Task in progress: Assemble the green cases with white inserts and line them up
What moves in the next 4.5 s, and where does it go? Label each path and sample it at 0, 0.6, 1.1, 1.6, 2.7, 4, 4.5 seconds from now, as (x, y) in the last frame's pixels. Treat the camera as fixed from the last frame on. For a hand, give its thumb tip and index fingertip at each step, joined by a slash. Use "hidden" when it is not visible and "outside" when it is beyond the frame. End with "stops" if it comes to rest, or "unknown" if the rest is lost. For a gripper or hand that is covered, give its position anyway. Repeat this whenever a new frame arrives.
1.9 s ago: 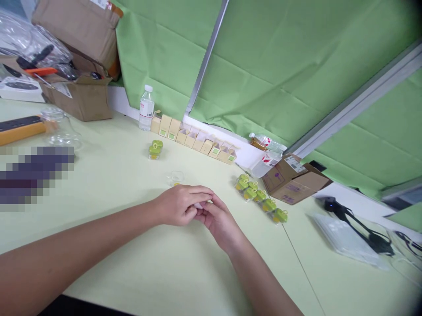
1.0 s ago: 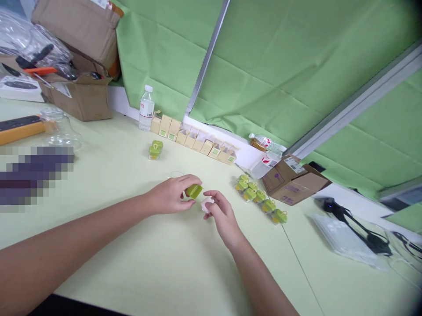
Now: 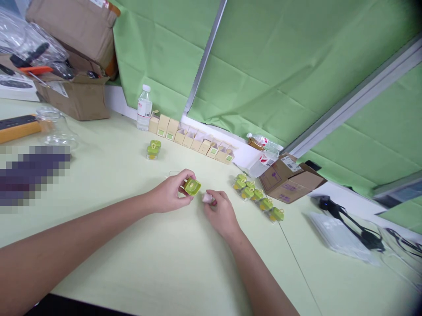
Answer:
green case lid: (192, 187) (202, 193) (202, 191) (203, 194) (202, 193) (203, 199) (213, 191)
left hand: (192, 198)/(195, 184) (203, 205)/(208, 188) (202, 204)/(208, 184) (205, 207)/(210, 189) (201, 205)/(209, 184) (193, 202)/(196, 205) (193, 194)/(187, 195)
right hand: (208, 204)/(205, 192) (201, 200)/(202, 189) (204, 197)/(202, 197) (202, 201)/(200, 204) (212, 196)/(203, 191) (199, 206)/(202, 188) (209, 194)/(219, 194)

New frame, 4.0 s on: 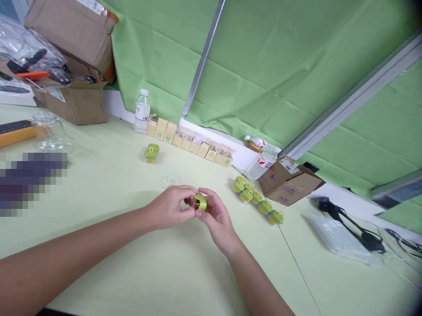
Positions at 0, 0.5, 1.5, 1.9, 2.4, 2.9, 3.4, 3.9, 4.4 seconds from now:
green case lid: (200, 203) (211, 195) (197, 199) stops
small green ring pin: hidden hidden (192, 189) (190, 194) (181, 203) (178, 206) (178, 206) (177, 207) (180, 210)
left hand: (191, 207)/(194, 210) (191, 198)/(185, 199) (194, 195)/(191, 195) (191, 199)/(189, 198) (179, 204)/(177, 206) (179, 209)/(178, 208) (177, 210)/(180, 208) (173, 210)/(180, 206) (176, 214)/(184, 211)
right hand: (197, 210)/(200, 191) (208, 198)/(217, 197) (196, 207)/(197, 194) (203, 206)/(202, 193) (203, 207)/(201, 197) (208, 206)/(201, 198) (212, 207)/(207, 192) (211, 203)/(207, 192) (191, 219)/(187, 220)

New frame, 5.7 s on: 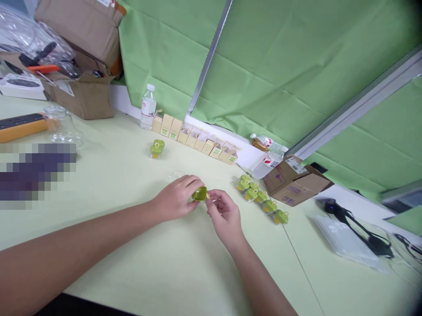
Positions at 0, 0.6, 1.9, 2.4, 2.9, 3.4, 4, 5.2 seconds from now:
green case lid: (200, 193) (202, 202) (200, 201) (200, 204) (199, 202) (201, 195) (205, 204) (209, 204)
small green ring pin: (208, 196) hidden hidden hidden hidden (198, 194) hidden hidden
left hand: (195, 199)/(204, 192) (197, 203)/(211, 197) (199, 213)/(211, 198) (199, 215)/(211, 200) (199, 215)/(210, 200) (200, 205)/(206, 188) (197, 211)/(212, 198) (198, 206)/(209, 185)
right hand: (207, 200)/(207, 196) (210, 205)/(201, 198) (211, 208)/(202, 207) (209, 210)/(200, 208) (208, 208)/(201, 208) (209, 201)/(212, 194) (205, 201)/(205, 200) (207, 201)/(210, 203)

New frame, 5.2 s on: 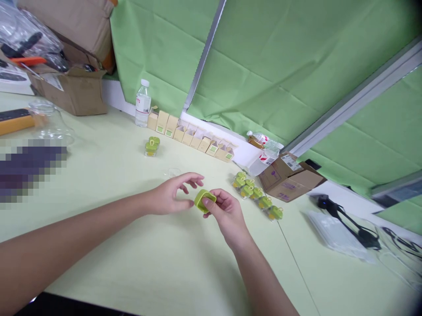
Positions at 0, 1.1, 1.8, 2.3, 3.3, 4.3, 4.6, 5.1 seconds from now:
green case lid: (204, 201) (186, 195) (188, 196) (186, 201) (187, 204) (187, 200) (186, 201) (186, 205)
white insert: hidden (209, 197) (199, 195) (193, 201) (193, 204) (192, 199) (191, 199) (192, 203)
left hand: (194, 203)/(205, 182) (195, 203)/(198, 189) (188, 202)/(195, 188) (188, 205)/(194, 195) (192, 211)/(199, 197) (195, 206)/(201, 188) (197, 208)/(201, 190) (195, 212)/(202, 199)
right hand: (203, 198)/(206, 200) (208, 202)/(205, 192) (200, 196)/(198, 191) (192, 204)/(197, 198) (191, 209)/(191, 201) (205, 192)/(209, 192) (199, 201)/(195, 200) (198, 204)/(192, 198)

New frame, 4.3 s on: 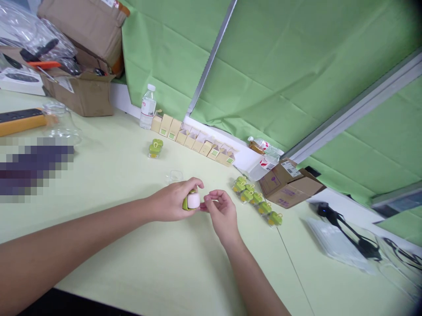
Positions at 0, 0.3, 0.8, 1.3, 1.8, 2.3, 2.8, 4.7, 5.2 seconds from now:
green case lid: (188, 202) (187, 203) (187, 207) (189, 209) (195, 203) (196, 203) (198, 201) (211, 195) (209, 194)
white insert: (193, 201) (192, 201) (193, 205) (195, 207) (200, 199) (199, 199) (197, 198) (205, 194) hidden
left hand: (196, 208)/(202, 191) (198, 211)/(202, 193) (195, 214)/(203, 201) (197, 216)/(202, 208) (198, 204)/(210, 195) (197, 204)/(205, 199) (203, 206)/(208, 196) unknown
right hand: (206, 195)/(210, 195) (200, 203)/(196, 202) (200, 206)/(193, 201) (199, 206)/(194, 203) (206, 198)/(199, 203) (207, 197)/(202, 203) (207, 197)/(201, 198) (214, 194)/(213, 195) (216, 193)/(206, 200)

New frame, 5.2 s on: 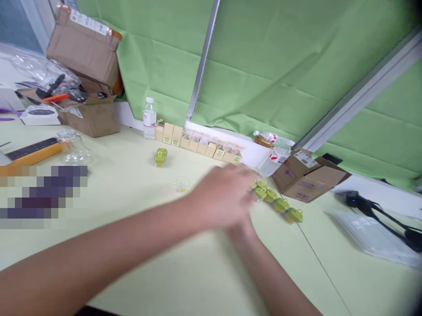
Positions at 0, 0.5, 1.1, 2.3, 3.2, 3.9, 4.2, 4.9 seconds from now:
green case lid: (218, 197) (216, 197) (207, 206) (201, 213) (201, 210) (170, 169) (161, 166) hidden
clear plastic case body: (182, 185) (188, 191) (199, 215) (197, 215) (196, 212) (164, 170) (155, 168) hidden
small green ring pin: hidden hidden (216, 201) (206, 209) (206, 208) (172, 175) (162, 164) hidden
left hand: (252, 202)/(255, 195) (191, 199)/(194, 180) (205, 227)/(214, 198) (205, 226)/(213, 194) (205, 217)/(209, 209) (173, 176)/(171, 167) (162, 174)/(162, 165) (181, 175)/(183, 164)
right hand: (226, 195)/(216, 203) (224, 193)/(222, 195) (216, 203)/(212, 198) (207, 210)/(202, 209) (205, 209)/(205, 210) (215, 200)/(215, 199) (213, 202)/(212, 200) (252, 189)/(254, 186)

